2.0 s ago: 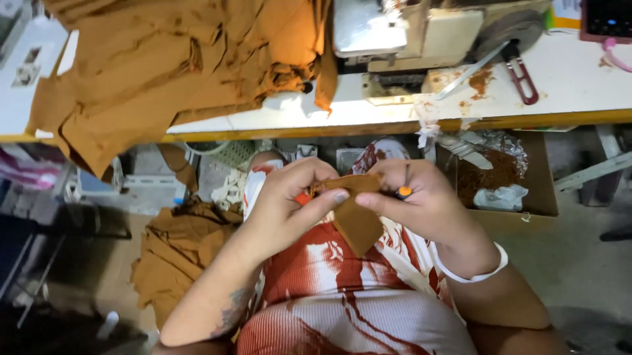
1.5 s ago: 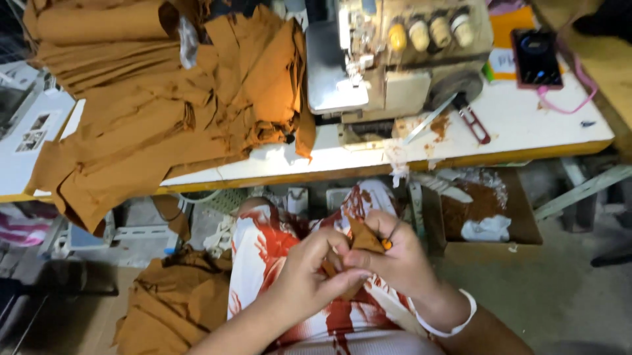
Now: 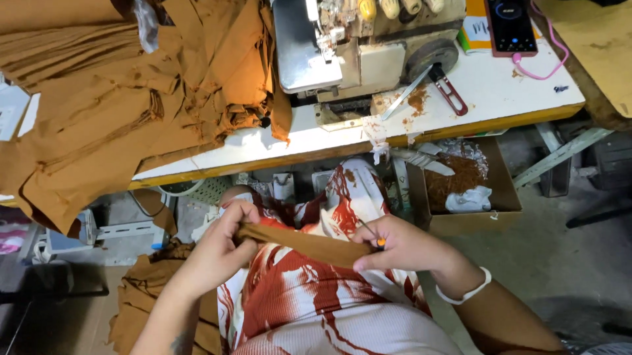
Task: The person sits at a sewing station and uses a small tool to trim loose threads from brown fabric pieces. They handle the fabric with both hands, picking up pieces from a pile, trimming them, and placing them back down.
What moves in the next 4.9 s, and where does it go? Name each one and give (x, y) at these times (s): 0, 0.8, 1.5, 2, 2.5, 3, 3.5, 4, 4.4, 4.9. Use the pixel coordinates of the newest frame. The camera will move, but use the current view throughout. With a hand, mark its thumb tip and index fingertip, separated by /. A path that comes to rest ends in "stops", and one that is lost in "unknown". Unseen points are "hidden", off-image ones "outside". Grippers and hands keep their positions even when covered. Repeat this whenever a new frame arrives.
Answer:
brown fabric strip: (308, 245) (332, 261) (301, 247) (312, 242) (310, 253) (317, 264) (304, 231) (257, 206) (252, 225) (249, 229)
small thin metal tool with orange-tipped black handle: (378, 240) (375, 245) (381, 250) (405, 207) (406, 203) (417, 223) (388, 247) (359, 203) (288, 217) (283, 225)
left hand: (251, 244)/(258, 232) (302, 233)/(297, 226) (233, 222)/(239, 195) (222, 253)/(233, 257) (206, 281)/(222, 271) (226, 285)/(251, 252) (240, 259)/(232, 255) (215, 213)/(200, 185) (241, 213)/(240, 203) (247, 215)/(240, 187)
right hand: (355, 271)/(360, 259) (353, 250)/(341, 248) (363, 261)/(353, 269) (390, 207)/(378, 218) (393, 212)/(390, 223) (399, 246)/(384, 245) (389, 239)/(384, 237) (359, 210)/(346, 196) (301, 227)/(286, 214) (297, 231)/(283, 218)

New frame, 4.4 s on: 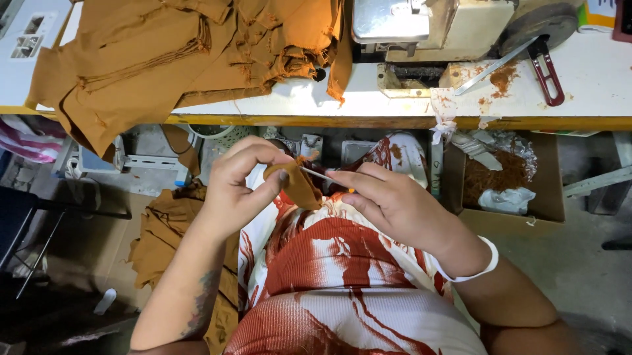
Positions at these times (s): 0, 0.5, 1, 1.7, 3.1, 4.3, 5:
brown fabric strip: (296, 183) (297, 188) (293, 198) (306, 205) (276, 166) (211, 81) (221, 51)
small thin metal tool with orange-tipped black handle: (336, 182) (329, 190) (345, 193) (344, 193) hidden (272, 71) (284, 93)
left hand: (286, 168)/(288, 158) (297, 172)/(296, 140) (299, 175)/(302, 166) (300, 175)/(311, 160) (276, 113)/(295, 95) (210, 49)/(214, 37) (220, 29)/(229, 24)
right hand: (349, 196)/(334, 178) (343, 199)/(329, 182) (345, 201)/(334, 182) (339, 201)/(338, 192) (329, 189)/(331, 191) (272, 73)/(270, 64) (261, 60)/(260, 56)

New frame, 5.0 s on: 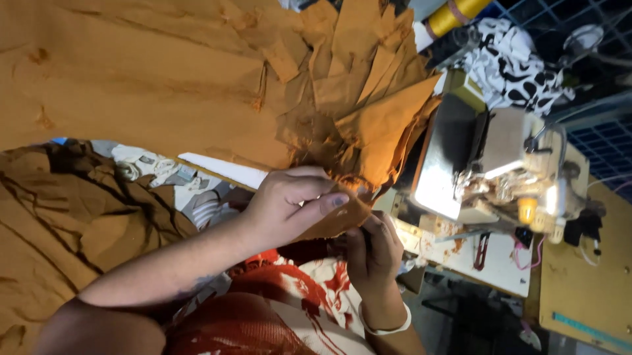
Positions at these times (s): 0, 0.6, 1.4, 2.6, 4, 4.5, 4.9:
brown fabric strip: (336, 219) (264, 271) (271, 142) (210, 120) (157, 45) stops
brown fabric strip: hidden hidden hidden hidden hidden (357, 197) (421, 275)
small thin metal tool with orange-tipped black handle: (348, 241) (343, 251) (418, 116) (365, 81) (321, 121) (387, 208) (449, 289)
left hand: (344, 199)/(352, 195) (289, 248)/(302, 246) (170, 168)/(171, 148) (85, 145)/(78, 136) (29, 19)/outside (329, 224)/(328, 209) (405, 291)/(399, 282)
right hand: (357, 228)/(351, 215) (340, 256)/(338, 257) (370, 103)/(379, 97) (326, 54)/(332, 59) (304, 129)/(311, 96) (365, 200)/(371, 199) (413, 282)/(434, 276)

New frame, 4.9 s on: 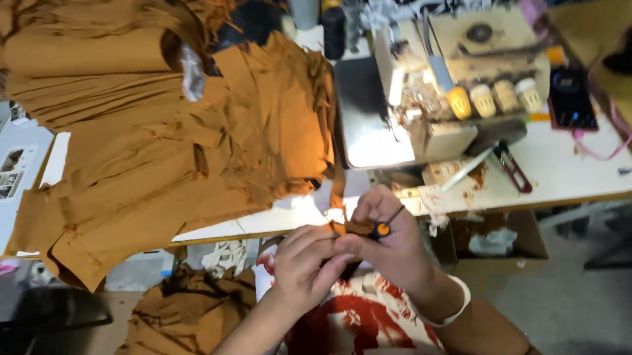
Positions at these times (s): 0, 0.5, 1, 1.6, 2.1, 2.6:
brown fabric strip: (352, 230) (359, 238) (301, 242) (289, 249) (309, 243) (308, 255)
small thin metal tool with orange-tipped black handle: (384, 229) (405, 229) (340, 238) (320, 255) (338, 259) (344, 250)
left hand: (344, 253)/(340, 248) (339, 228)/(340, 231) (302, 245)/(306, 234) (273, 252)/(274, 236) (295, 240)/(299, 233) (286, 261)/(279, 247)
right hand: (337, 240)/(360, 223) (363, 250)/(369, 207) (320, 239)/(316, 234) (293, 263)/(298, 255) (320, 245)/(331, 243) (319, 245)/(328, 247)

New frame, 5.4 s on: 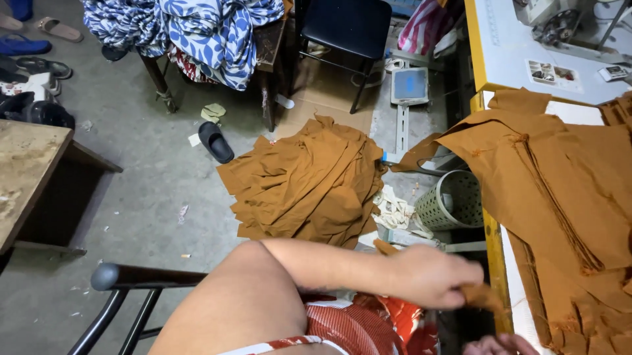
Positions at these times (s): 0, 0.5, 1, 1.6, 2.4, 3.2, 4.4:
brown fabric strip: (474, 294) (452, 310) (448, 316) (454, 312) outside outside outside
left hand: (463, 296)/(466, 290) (423, 275)/(441, 269) (411, 252)/(423, 256) (428, 244)/(446, 242) (448, 317)/(448, 325) outside outside

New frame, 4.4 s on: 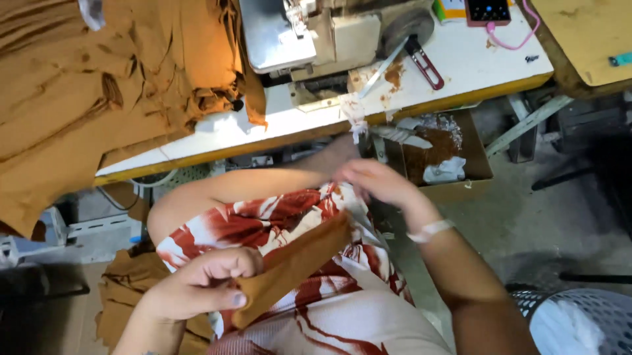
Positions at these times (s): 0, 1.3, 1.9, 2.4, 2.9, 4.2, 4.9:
brown fabric strip: (294, 266) (239, 202) (279, 180) (282, 221) (245, 242) (230, 241) (194, 228)
small thin metal tool with orange-tipped black handle: hidden hidden (303, 220) (319, 213) (276, 221) hidden (268, 223)
left hand: (246, 297)/(235, 290) (217, 170)/(206, 154) (241, 186)/(251, 158) (283, 209)/(277, 212) (238, 209)/(246, 219) (217, 208)/(230, 225) (170, 205)/(201, 182)
right hand: (344, 174)/(334, 181) (328, 197)/(324, 187) (306, 235)/(292, 230) (316, 223)/(305, 201) (273, 231)/(260, 210) (256, 233)/(257, 231) (269, 229)/(271, 223)

